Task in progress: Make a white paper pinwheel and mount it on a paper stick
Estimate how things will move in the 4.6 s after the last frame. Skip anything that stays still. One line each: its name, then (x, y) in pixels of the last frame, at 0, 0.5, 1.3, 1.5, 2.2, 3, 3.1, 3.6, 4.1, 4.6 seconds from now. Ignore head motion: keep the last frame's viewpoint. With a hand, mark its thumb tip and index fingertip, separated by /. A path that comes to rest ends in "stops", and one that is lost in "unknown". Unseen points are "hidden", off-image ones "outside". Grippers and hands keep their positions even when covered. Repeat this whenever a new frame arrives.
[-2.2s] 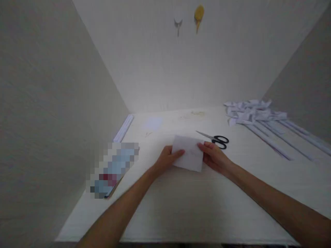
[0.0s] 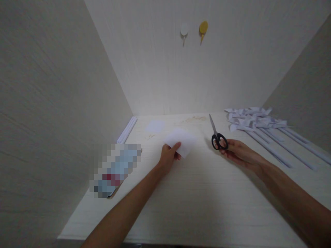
white paper square: (181, 142) (191, 148) (193, 146) (196, 148) (182, 137) (174, 135) stops
black-handled scissors: (216, 134) (216, 143) (218, 145) (222, 145) (210, 147) (197, 169) stops
left hand: (181, 143)/(179, 149) (191, 153)/(188, 160) (192, 154)/(187, 165) (193, 154)/(188, 163) (182, 144)/(180, 144) (177, 141)/(176, 141) stops
right hand: (217, 143)/(214, 146) (206, 148)/(210, 153) (207, 153)/(210, 157) (207, 152)/(214, 159) (210, 151)/(207, 163) (195, 177)/(205, 191) (195, 177)/(205, 191) (195, 178)/(206, 191) stops

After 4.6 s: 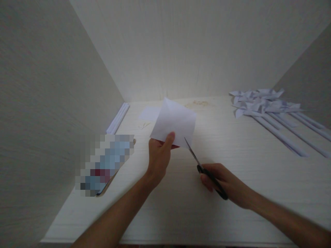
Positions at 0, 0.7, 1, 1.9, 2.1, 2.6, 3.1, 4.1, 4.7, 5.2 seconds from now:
white paper square: (173, 124) (173, 124) (173, 124) (178, 127) (177, 127) (180, 128) (182, 129) (181, 129) (173, 122) (194, 137)
black-handled scissors: (200, 165) (200, 166) (199, 165) (200, 163) (200, 163) (200, 162) (201, 162) (201, 162) (200, 162) (226, 147)
left hand: (176, 132)/(175, 131) (176, 132)/(176, 131) (176, 132)/(175, 131) (180, 135)/(179, 134) (179, 135)/(179, 134) (181, 136)/(181, 138) (182, 138)/(183, 138) (181, 138)/(182, 138) (173, 132)/(172, 128) (192, 147)/(190, 145)
right hand: (196, 178)/(211, 187) (196, 177)/(211, 187) (195, 176)/(210, 187) (196, 175)/(210, 184) (195, 174)/(210, 184) (196, 174)/(211, 183) (196, 175)/(211, 183) (196, 172)/(211, 182) (195, 176)/(210, 183) (202, 157)/(211, 156)

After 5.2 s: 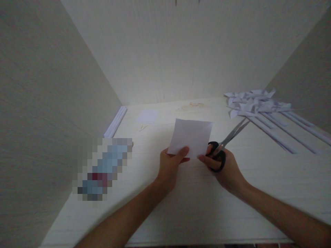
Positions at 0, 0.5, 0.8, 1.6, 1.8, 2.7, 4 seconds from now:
white paper square: (190, 138) (191, 140) (191, 145) (173, 131) (166, 126) (167, 128) (168, 129)
black-handled scissors: (221, 147) (226, 141) (235, 138) (216, 139) (200, 151) (198, 164) (198, 164)
left hand: (189, 148)/(187, 147) (182, 144)/(179, 144) (189, 154)/(186, 149) (179, 141)/(179, 141) (174, 136)/(172, 135) (174, 137)/(171, 128) (176, 138)/(173, 130)
right hand: (198, 158)/(208, 156) (204, 150)/(212, 149) (211, 144)/(219, 143) (204, 149)/(205, 153) (201, 163)/(202, 176) (197, 173)/(211, 189) (197, 174)/(212, 189)

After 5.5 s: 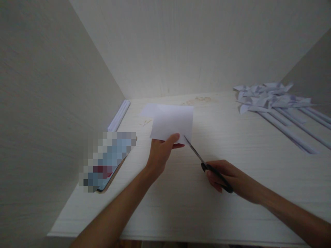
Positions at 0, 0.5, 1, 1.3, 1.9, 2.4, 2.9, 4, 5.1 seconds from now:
white paper square: (172, 124) (173, 125) (174, 125) (177, 127) (177, 128) (182, 130) (184, 132) hidden (178, 121)
black-handled scissors: (203, 163) (204, 163) (203, 163) (203, 162) (203, 162) (203, 161) (204, 161) (203, 165) (206, 155)
left hand: (180, 134)/(178, 124) (180, 134)/(178, 125) (181, 135)/(181, 128) (184, 138)/(183, 130) (184, 137)/(184, 130) (188, 141)/(188, 135) (189, 142)/(188, 132) unknown
right hand: (202, 174)/(217, 187) (201, 173)/(215, 185) (201, 175)/(215, 185) (201, 172)/(214, 186) (200, 172)/(215, 185) (200, 172)/(216, 187) (201, 170)/(215, 185) (203, 174)/(218, 186) (206, 167)/(212, 179)

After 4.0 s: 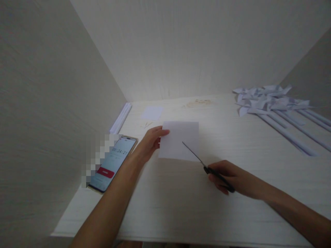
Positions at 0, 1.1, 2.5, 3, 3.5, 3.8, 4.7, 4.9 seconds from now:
white paper square: hidden (179, 124) (172, 128) stops
black-handled scissors: (205, 167) (207, 157) (206, 162) (206, 162) (205, 162) (205, 162) (206, 163) (206, 164)
right hand: (204, 176)/(219, 187) (207, 168)/(213, 180) (207, 173)/(218, 187) (207, 173)/(218, 187) (206, 173)/(218, 187) (206, 173)/(218, 187) stops

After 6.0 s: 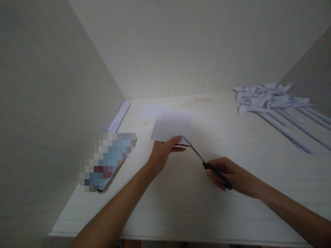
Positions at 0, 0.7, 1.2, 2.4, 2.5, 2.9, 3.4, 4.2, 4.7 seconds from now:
white paper square: (172, 127) (180, 130) (179, 130) (182, 133) (181, 133) (181, 133) (181, 133) (177, 141) (167, 122)
black-handled scissors: (204, 162) (205, 160) (205, 160) (204, 160) (205, 160) (205, 160) (205, 160) (203, 167) (206, 155)
left hand: (182, 136)/(183, 130) (185, 140)/(186, 131) (185, 140)/(185, 131) (187, 142)/(187, 132) (187, 143)/(187, 132) (187, 143)/(187, 134) (187, 142)/(187, 134) (167, 139)/(170, 137) (165, 128)/(162, 132)
right hand: (202, 174)/(217, 184) (203, 171)/(217, 184) (202, 170)/(217, 184) (202, 170)/(216, 182) (202, 171)/(216, 182) (201, 170)/(215, 182) (202, 171)/(216, 182) (201, 178)/(219, 187) (202, 165)/(214, 179)

